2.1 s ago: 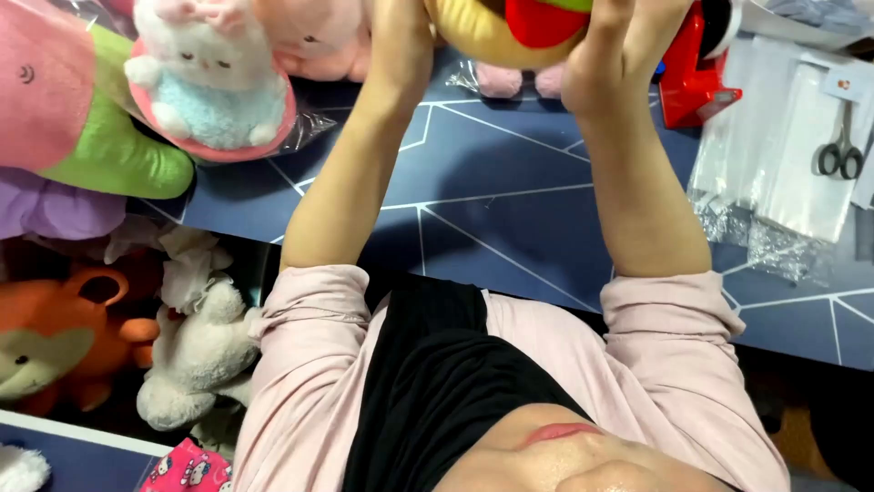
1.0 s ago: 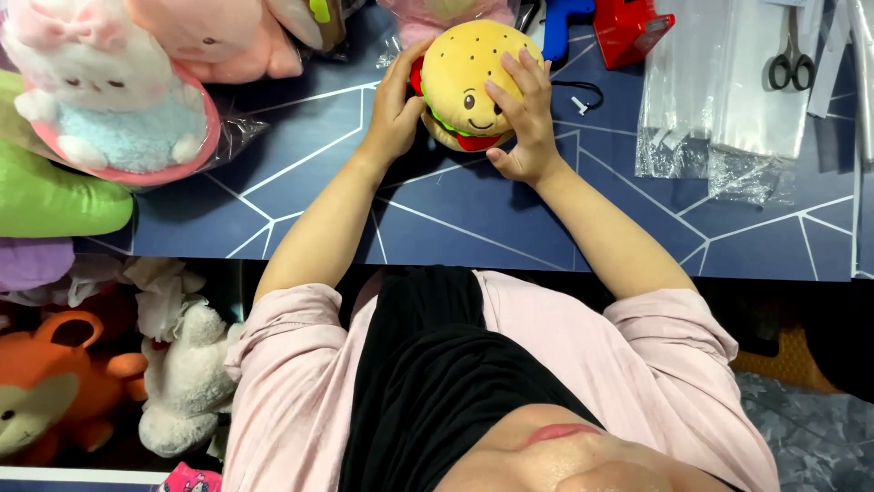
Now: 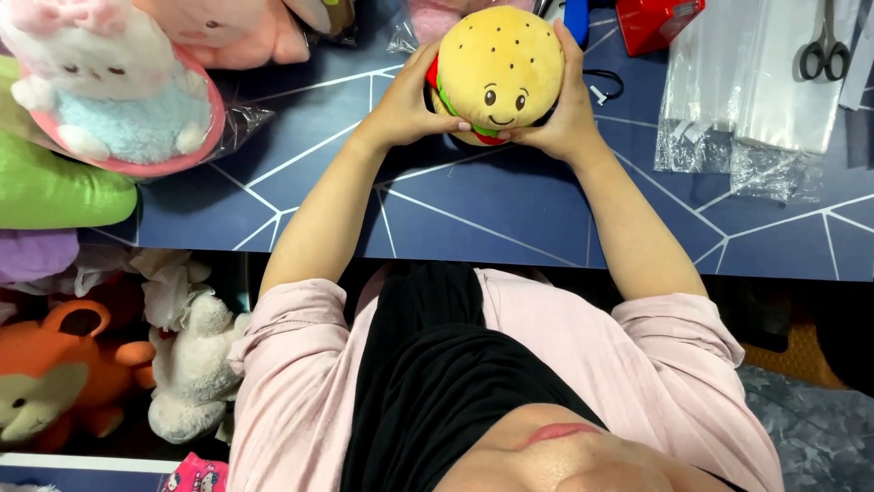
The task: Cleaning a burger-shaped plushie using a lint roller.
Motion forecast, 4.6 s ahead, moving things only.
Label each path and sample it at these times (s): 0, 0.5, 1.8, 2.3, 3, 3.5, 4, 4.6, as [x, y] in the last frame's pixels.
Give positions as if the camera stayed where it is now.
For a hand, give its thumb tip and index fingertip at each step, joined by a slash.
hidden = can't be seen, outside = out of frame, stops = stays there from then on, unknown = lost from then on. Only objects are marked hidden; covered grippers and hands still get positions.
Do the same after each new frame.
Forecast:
burger plushie: [496, 72] [492, 57] [495, 65] [497, 61] [489, 70] [483, 80] [481, 91] [487, 89]
lint roller with light blue handle: hidden hidden hidden hidden [711, 45] [531, 96] stops
left hand: [470, 124]/[459, 36] [468, 106]/[449, 17] [477, 123]/[454, 20] [477, 115]/[458, 21] [471, 121]/[450, 26] [467, 124]/[446, 33] [466, 128]/[450, 55] [466, 128]/[453, 42]
right hand: [495, 133]/[561, 23] [490, 112]/[556, 5] unknown

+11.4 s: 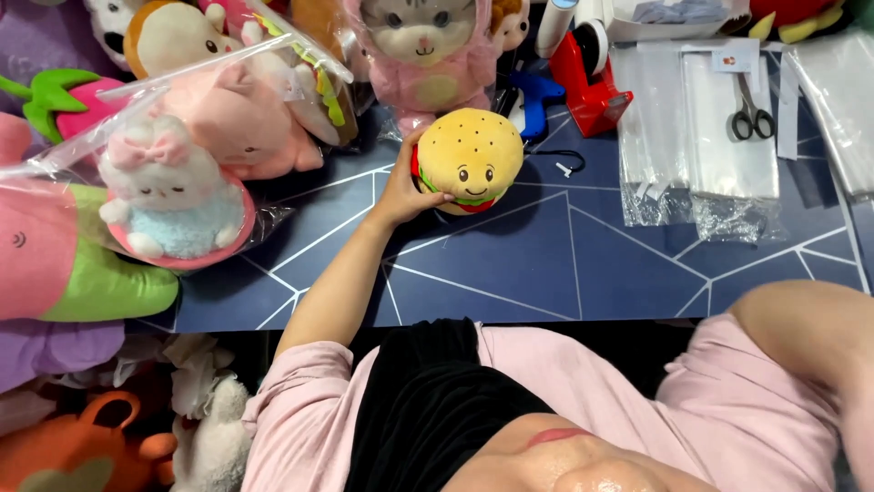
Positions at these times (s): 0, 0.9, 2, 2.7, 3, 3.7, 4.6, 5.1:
lint roller with light blue handle: hidden hidden [603, 19] [537, 141] [480, 198] [547, 133] [524, 141] [521, 138]
left hand: [459, 200]/[431, 126] [463, 205]/[435, 129] [458, 189]/[437, 132] [457, 194]/[436, 138] [460, 197]/[438, 138] [465, 204]/[436, 134] [465, 209]/[446, 143] [462, 209]/[446, 143]
right hand: [804, 101]/[778, 75] [625, 8]/outside [627, 37]/[625, 15] [554, 196]/[557, 165] [515, 245]/[509, 218] [573, 177]/[574, 152] [557, 190]/[555, 164] [553, 187]/[551, 160]

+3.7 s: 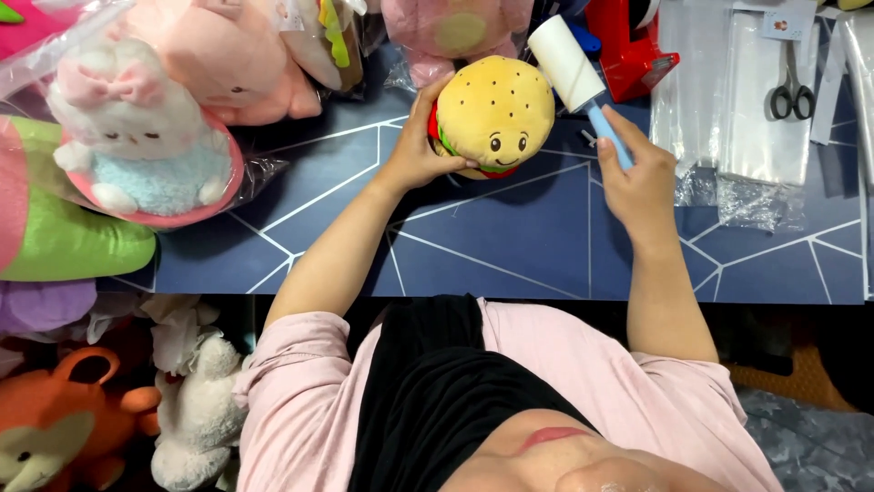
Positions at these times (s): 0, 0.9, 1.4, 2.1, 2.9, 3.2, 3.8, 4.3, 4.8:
lint roller with light blue handle: [578, 85] [550, 92] [549, 88] [524, 147] [555, 125] [566, 118] [562, 121] [561, 123] [539, 139]
right hand: [601, 139]/[605, 109] [582, 152]/[582, 122] [578, 149]/[580, 117] [552, 192]/[556, 161] [568, 177]/[568, 162] [576, 170]/[575, 158] [572, 171]/[569, 160] [569, 173]/[569, 159] [558, 179]/[556, 167]

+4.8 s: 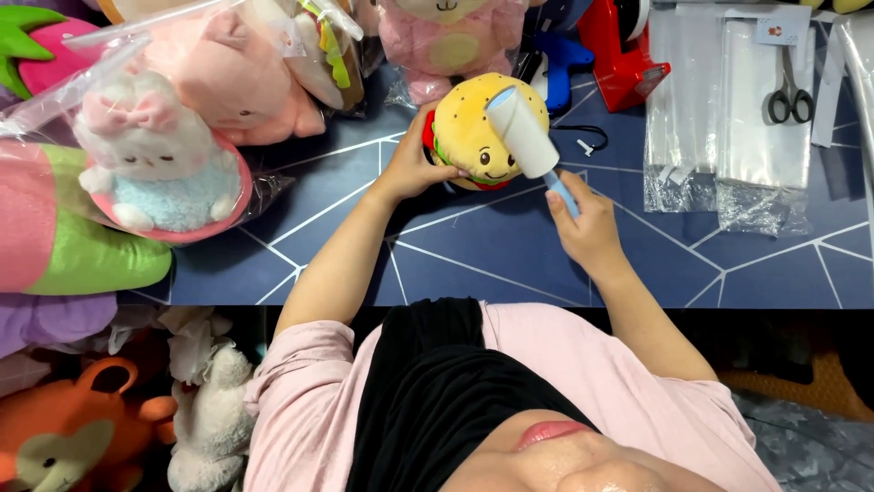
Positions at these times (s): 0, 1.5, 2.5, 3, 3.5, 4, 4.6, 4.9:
lint roller with light blue handle: [534, 152] [513, 169] [538, 119] [507, 155] [532, 123] [531, 117] [559, 120] [511, 160]
right hand: [553, 190]/[551, 179] [540, 206]/[537, 188] [559, 163]/[561, 145] [548, 190]/[543, 166] [559, 174]/[559, 154] [564, 165]/[562, 145] [570, 171]/[576, 150] [536, 199]/[536, 178]

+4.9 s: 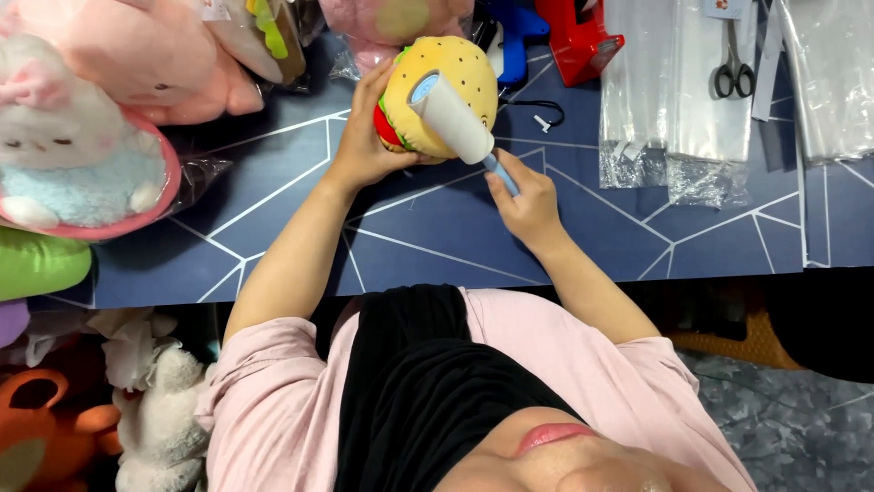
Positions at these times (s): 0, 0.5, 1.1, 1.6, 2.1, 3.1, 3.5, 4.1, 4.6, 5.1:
lint roller with light blue handle: [466, 134] [443, 156] [473, 133] [488, 118] [510, 98] [509, 97] [510, 97] [529, 99] [516, 97] [469, 142]
right hand: [493, 175]/[493, 153] [477, 191]/[476, 172] [492, 174]/[495, 171] [500, 161]/[502, 165] [518, 147]/[517, 157] [517, 143]/[516, 149] [517, 145]/[516, 151] [546, 139]/[528, 153] [537, 145]/[534, 136] [505, 175]/[503, 153]

